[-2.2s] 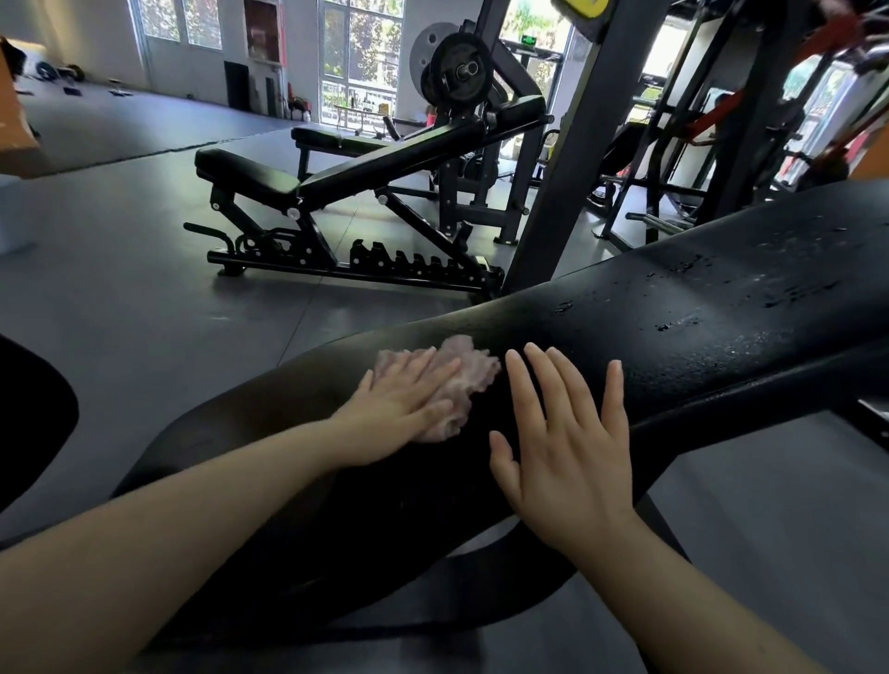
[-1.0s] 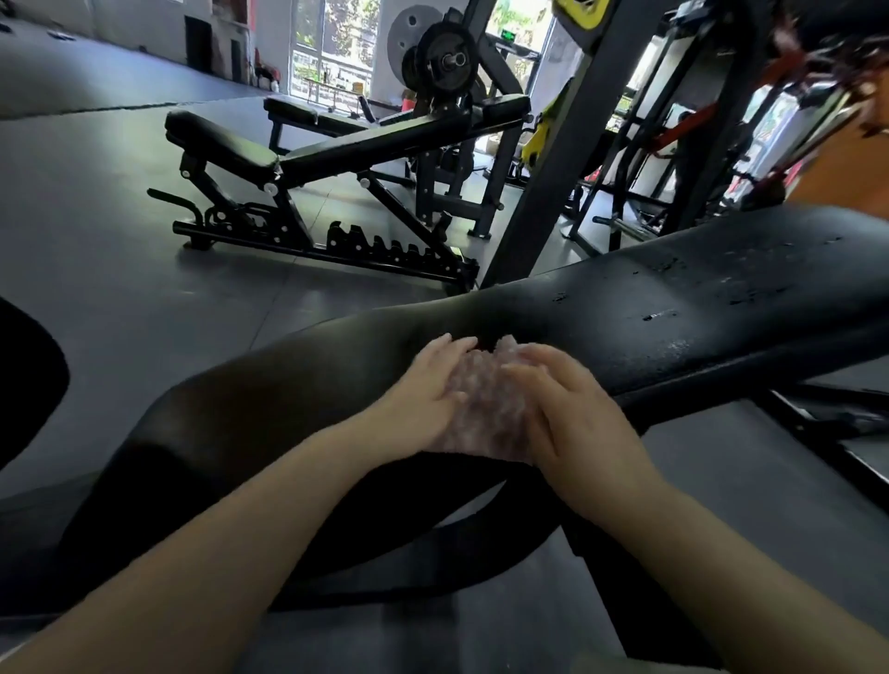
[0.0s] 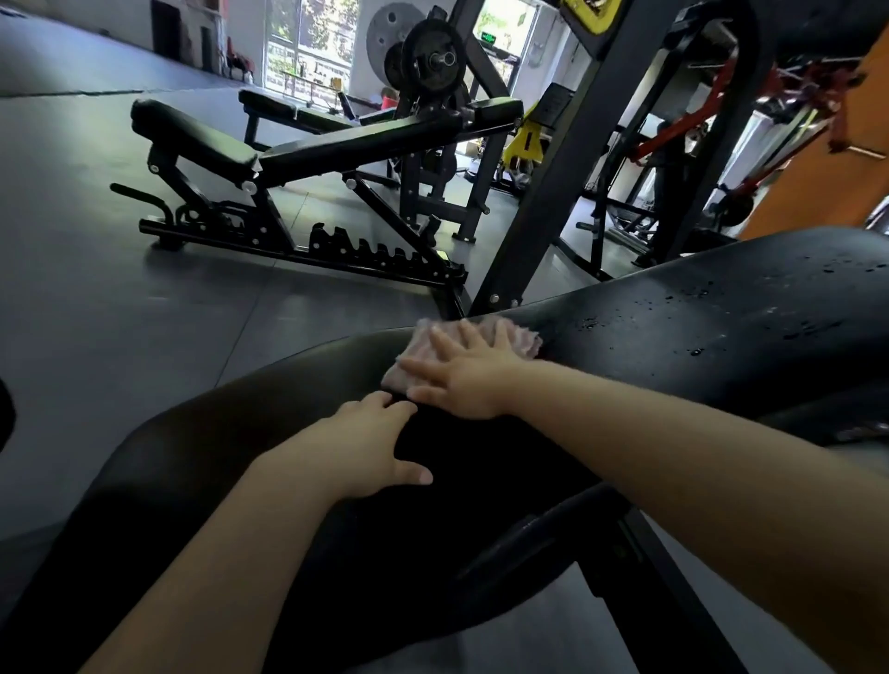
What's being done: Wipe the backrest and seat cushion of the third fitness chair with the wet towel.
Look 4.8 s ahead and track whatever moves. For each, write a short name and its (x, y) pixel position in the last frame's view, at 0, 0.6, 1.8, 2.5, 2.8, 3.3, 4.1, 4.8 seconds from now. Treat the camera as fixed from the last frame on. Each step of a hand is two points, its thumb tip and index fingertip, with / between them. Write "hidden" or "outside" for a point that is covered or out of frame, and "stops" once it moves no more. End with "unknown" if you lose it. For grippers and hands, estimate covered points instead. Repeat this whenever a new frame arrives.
pink wet towel: (463, 356) (502, 326) (520, 354) (455, 450) (599, 371) (657, 403) (635, 387) (627, 303)
left hand: (433, 474)/(421, 398) (434, 473)/(423, 398) (447, 513)/(443, 408) (389, 401)/(405, 383) (441, 410)/(456, 371) (522, 396)/(520, 366) (563, 475)/(546, 384) (567, 473)/(549, 382)
right hand: (408, 391)/(398, 357) (435, 340)/(440, 317) (478, 371)/(460, 345) (409, 496)/(375, 458) (539, 389)/(521, 357) (602, 419)/(580, 372) (593, 409)/(555, 374) (567, 316)/(562, 294)

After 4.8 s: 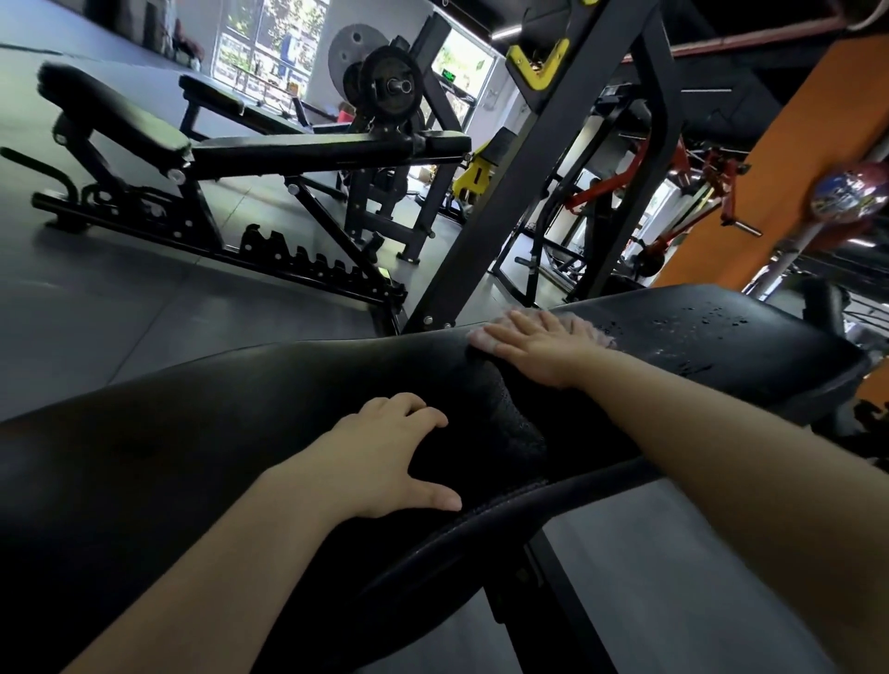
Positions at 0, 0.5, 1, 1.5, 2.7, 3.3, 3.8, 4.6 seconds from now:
pink wet towel: (540, 335) (516, 341) (413, 361) (562, 320) (419, 388) (596, 422) (701, 396) (518, 375)
left hand: (467, 496)/(460, 405) (408, 479)/(403, 402) (408, 478)/(403, 402) (409, 478)/(407, 401) (350, 391)/(358, 369) (509, 402)/(520, 366) (545, 362)/(552, 328) (618, 397)/(600, 355)
right hand: (486, 342)/(484, 321) (470, 354)/(460, 331) (374, 376)/(361, 354) (496, 310)/(508, 298) (363, 415)/(347, 384) (536, 428)/(518, 390) (654, 404)/(608, 360) (659, 416)/(648, 402)

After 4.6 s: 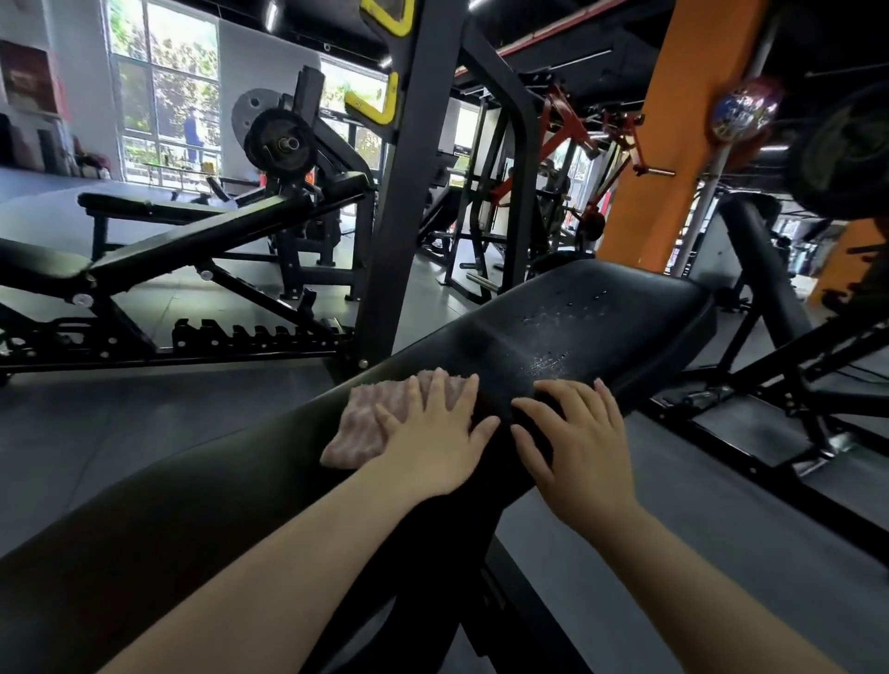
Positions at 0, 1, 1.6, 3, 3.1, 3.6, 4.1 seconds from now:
pink wet towel: (393, 418) (320, 425) (421, 345) (489, 419) (501, 413) (584, 357) (594, 343)
left hand: (489, 410)/(472, 371) (362, 423)/(342, 391) (447, 339)/(426, 327) (549, 449)/(509, 375) (567, 455)/(528, 378) (638, 365)/(625, 315) (510, 359)/(511, 345)
right hand: (520, 421)/(519, 405) (530, 418)/(516, 404) (528, 420)/(513, 404) (601, 407)/(628, 367) (603, 407)/(628, 367) (679, 361)/(667, 344) (558, 386)/(533, 354)

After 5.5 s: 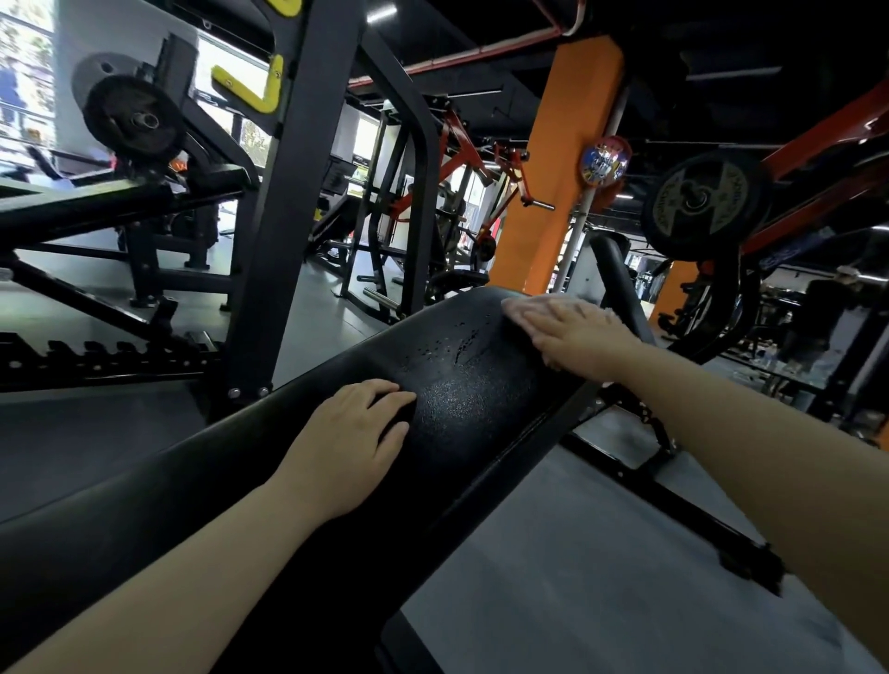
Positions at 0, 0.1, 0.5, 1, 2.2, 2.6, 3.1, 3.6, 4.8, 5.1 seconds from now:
pink wet towel: (558, 320) (554, 314) (479, 369) (414, 424) (340, 428) (420, 324) (418, 403) (446, 318) (437, 334) (472, 403)
left hand: (406, 421)/(413, 389) (405, 419)/(414, 387) (392, 399)/(390, 354) (438, 395)/(419, 354) (398, 447)/(390, 396) (435, 326)/(423, 301) (460, 439)/(468, 386) (466, 320)/(456, 293) (475, 352)/(474, 317) (534, 448)/(542, 383)
right hand: (527, 326)/(522, 300) (516, 323)/(516, 296) (421, 398)/(415, 357) (456, 381)/(445, 383) (467, 387)/(458, 372) (466, 387)/(457, 368) (468, 392)/(460, 360) (471, 390)/(467, 390) (483, 391)/(472, 386) (508, 375)/(488, 368)

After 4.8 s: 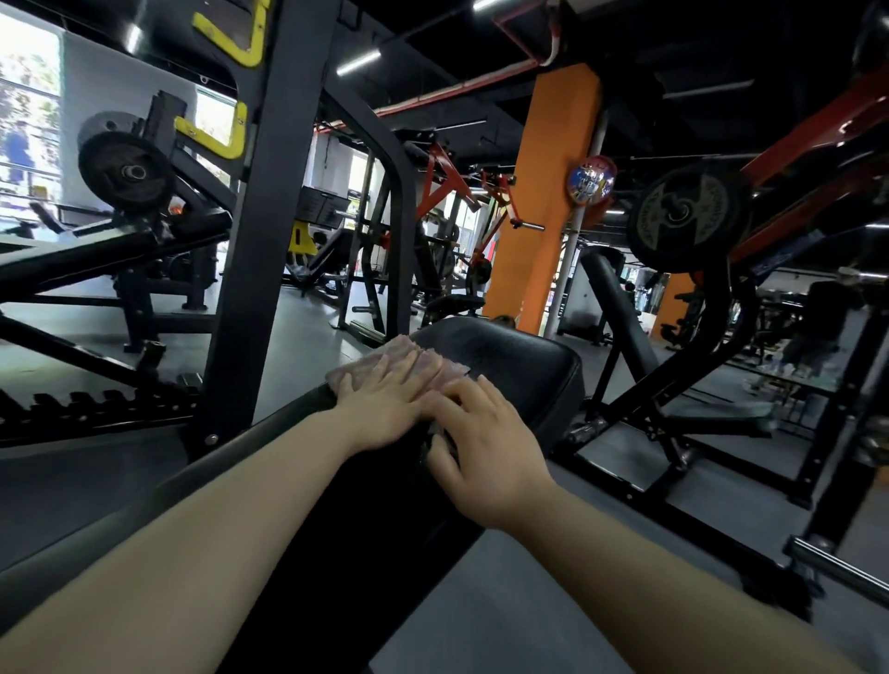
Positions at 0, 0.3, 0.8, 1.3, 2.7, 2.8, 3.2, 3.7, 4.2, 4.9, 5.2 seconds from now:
pink wet towel: (397, 372) (425, 450) (428, 458) (396, 363) (488, 387) (499, 393) (451, 335) (465, 322) (537, 342) (462, 403) (495, 336)
left hand: (437, 389)/(437, 351) (493, 497)/(501, 423) (347, 420)/(355, 409) (350, 435)/(356, 388) (358, 436)/(366, 423) stops
right hand: (434, 436)/(427, 430) (455, 419)/(439, 410) (380, 501)/(374, 436) (365, 389)/(359, 364) (458, 414)/(452, 367) (474, 424)/(467, 373) (400, 355)/(422, 321) (436, 334)/(448, 313) (510, 357)/(517, 325) (465, 450)/(433, 394) (461, 351)/(463, 321)

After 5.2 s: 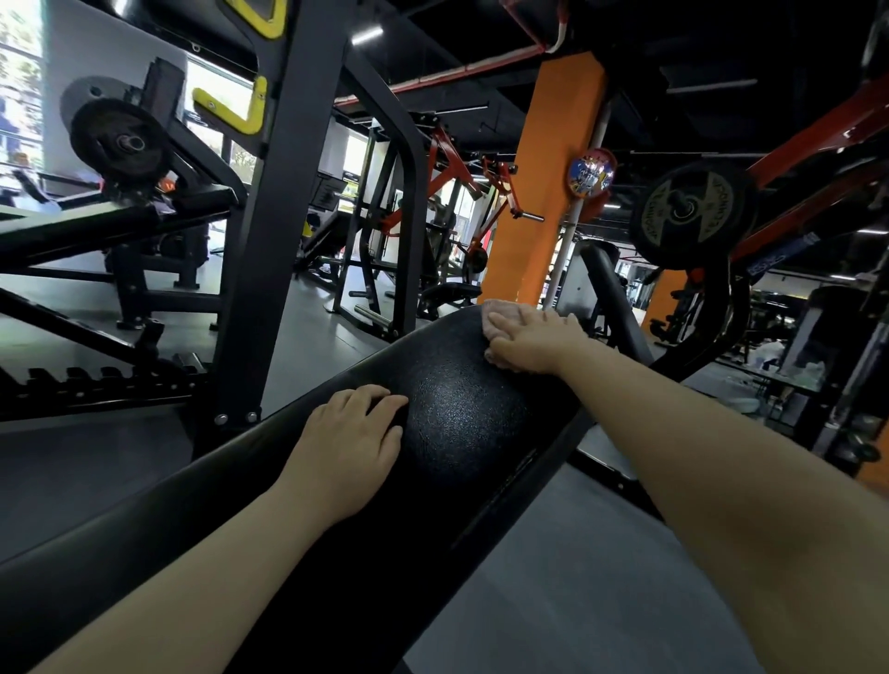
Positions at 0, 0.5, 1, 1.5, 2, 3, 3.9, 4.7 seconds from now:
pink wet towel: (522, 325) (523, 359) (465, 324) (473, 369) (387, 374) (483, 366) (238, 499) outside
left hand: (401, 423)/(398, 403) (395, 428)/(394, 418) (397, 421)/(401, 398) (341, 431)/(342, 402) (227, 579)/(213, 521) outside/(130, 669) unknown
right hand: (489, 339)/(489, 310) (504, 391)/(489, 339) (422, 345)/(425, 318) (449, 405)/(436, 356) (331, 417)/(336, 373) (433, 395)/(438, 356) (153, 574)/(175, 483) unknown

